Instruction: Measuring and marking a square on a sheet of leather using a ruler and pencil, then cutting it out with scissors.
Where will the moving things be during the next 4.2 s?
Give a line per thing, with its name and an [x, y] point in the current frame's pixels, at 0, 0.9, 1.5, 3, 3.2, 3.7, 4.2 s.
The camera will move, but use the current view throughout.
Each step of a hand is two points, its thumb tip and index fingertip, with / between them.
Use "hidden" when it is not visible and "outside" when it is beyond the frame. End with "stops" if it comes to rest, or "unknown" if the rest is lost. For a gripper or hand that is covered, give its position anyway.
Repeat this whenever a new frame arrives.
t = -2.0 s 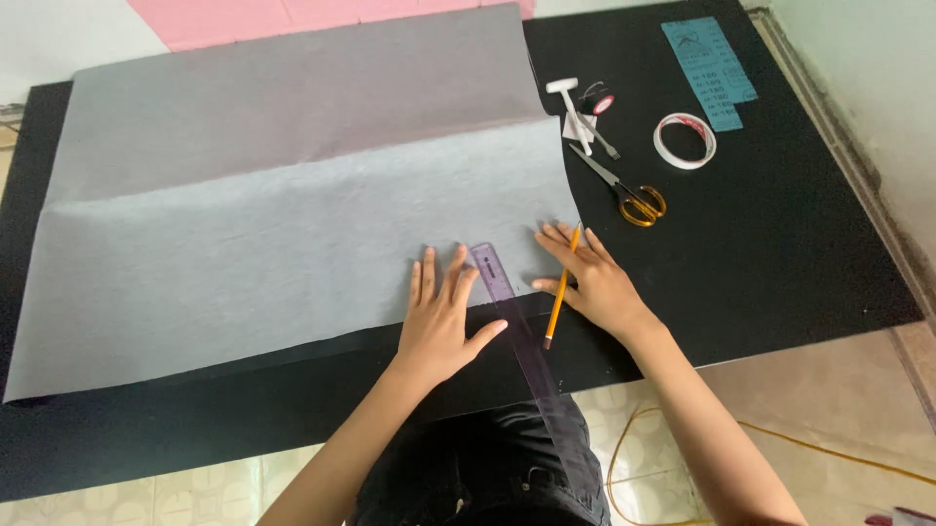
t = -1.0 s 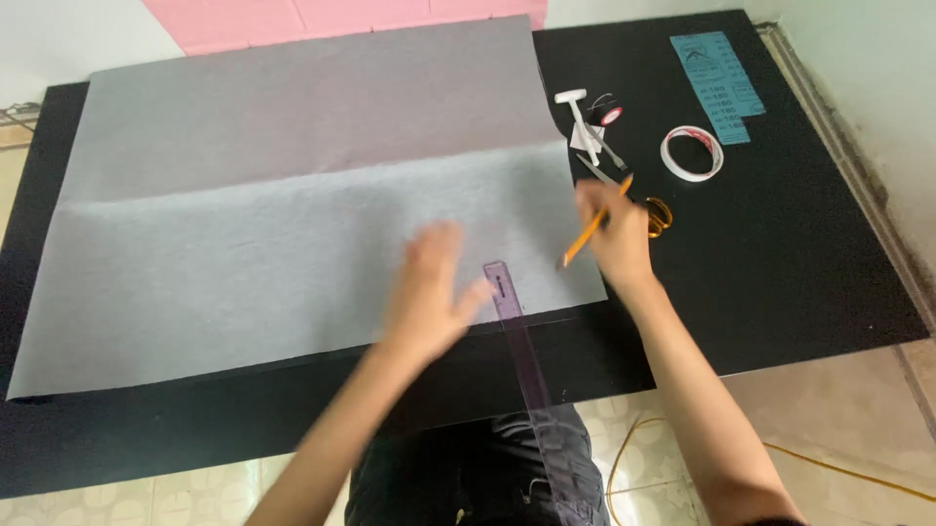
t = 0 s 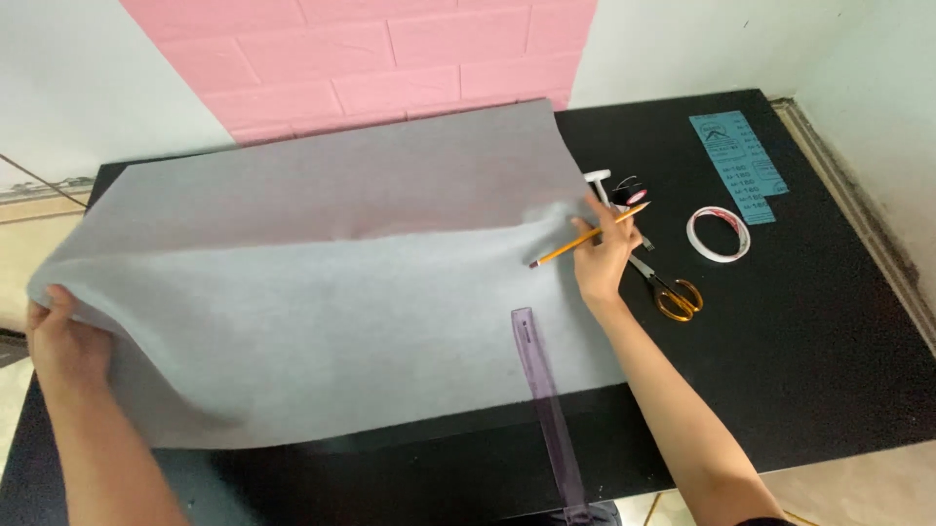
transparent purple ruler: [550, 415] [550, 415] [550, 415] [544, 392] stops
orange pencil: [589, 235] [551, 172] [606, 419] [538, 372] [575, 324] [580, 356] [637, 336]
left hand: [62, 280]/[58, 262] [485, 303]/[489, 270] [495, 303]/[501, 277] [524, 332]/[510, 294] [523, 335]/[507, 298] [528, 343]/[515, 301] [530, 343]/[518, 301]
right hand: [576, 220]/[585, 198] [527, 155]/[545, 152] [568, 408]/[610, 366] [522, 355]/[539, 347] [551, 313]/[557, 288] [555, 326]/[552, 317] [616, 300]/[605, 307]

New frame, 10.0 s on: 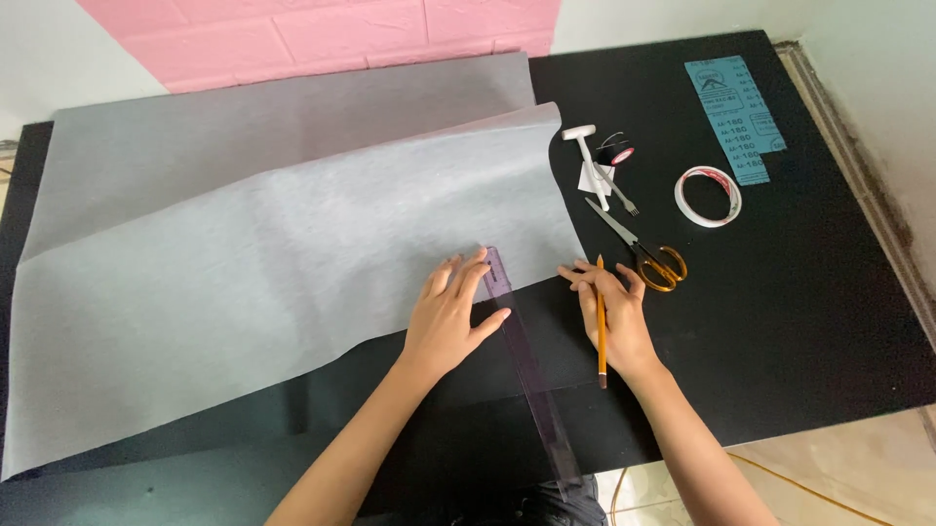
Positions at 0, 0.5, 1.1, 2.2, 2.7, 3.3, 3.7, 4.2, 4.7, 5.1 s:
orange pencil: [601, 321] [600, 321] [557, 264] [552, 279] [558, 280] [571, 274] [545, 285] [547, 287] [542, 286] [545, 246]
right hand: [582, 284]/[571, 292] [582, 283]/[571, 292] [531, 236]/[520, 240] [530, 260]/[520, 249] [538, 257]/[525, 253] [547, 239]/[532, 233] [518, 259]/[516, 269] [521, 259]/[513, 264] [518, 262]/[507, 257] [518, 229]/[502, 215]

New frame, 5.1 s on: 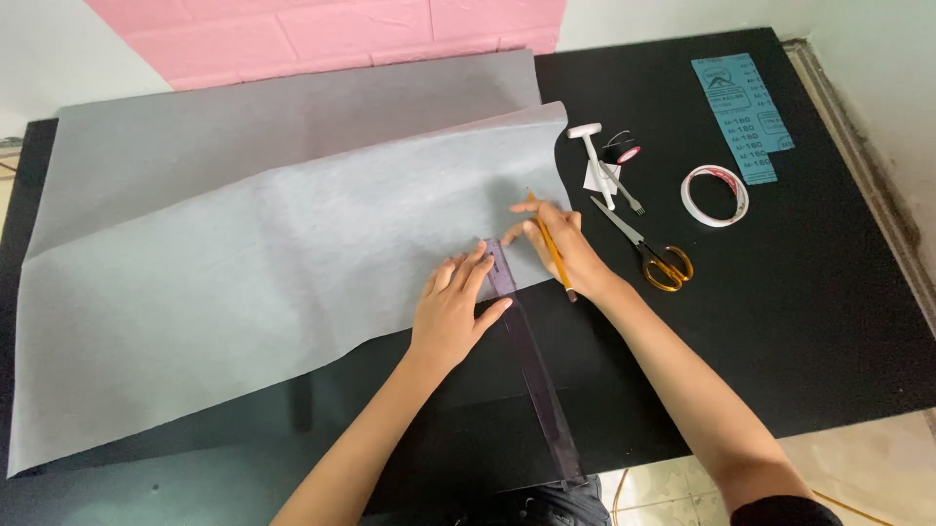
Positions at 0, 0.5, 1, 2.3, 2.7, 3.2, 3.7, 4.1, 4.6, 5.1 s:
orange pencil: [551, 245] [546, 256] [553, 278] [619, 261] [634, 262] [646, 254] [638, 259] [638, 259] [622, 258] [562, 258]
right hand: [523, 228]/[507, 214] [520, 237]/[507, 230] [530, 265]/[512, 247] [600, 223]/[573, 217] [619, 220]/[584, 212] [653, 217]/[593, 211] [635, 219]/[583, 220] [636, 219]/[584, 221] [612, 220]/[570, 220] [535, 227]/[518, 213]

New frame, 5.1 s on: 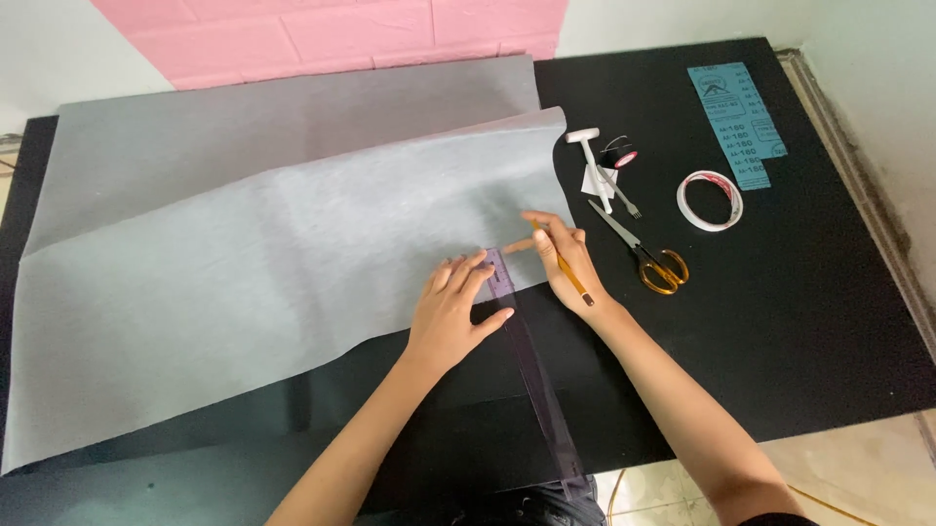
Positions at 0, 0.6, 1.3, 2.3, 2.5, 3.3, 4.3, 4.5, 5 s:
orange pencil: [560, 260] [562, 258] [566, 259] [573, 250] [574, 250] [588, 245] [562, 248] stops
right hand: [534, 230]/[517, 215] [532, 225]/[515, 214] [534, 223]/[513, 216] [546, 221]/[529, 244] [549, 218]/[529, 243] [543, 224]/[530, 241] [520, 228]/[527, 256] stops

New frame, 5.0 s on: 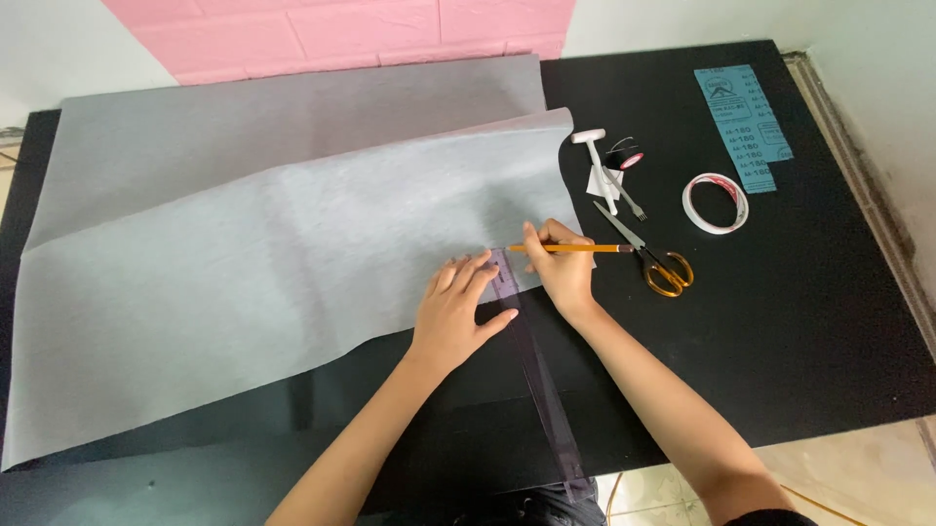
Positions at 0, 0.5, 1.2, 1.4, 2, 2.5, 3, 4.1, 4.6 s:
orange pencil: [567, 248] [569, 248] [568, 250] [567, 251] [562, 260] [564, 286] [577, 320] [565, 265] [574, 298]
right hand: [525, 227]/[533, 256] [527, 226]/[533, 254] [525, 227]/[530, 256] [524, 229]/[530, 258] [524, 232]/[532, 264] [527, 250]/[537, 282] [540, 280]/[552, 313] [525, 236]/[532, 270] [539, 263]/[549, 296]

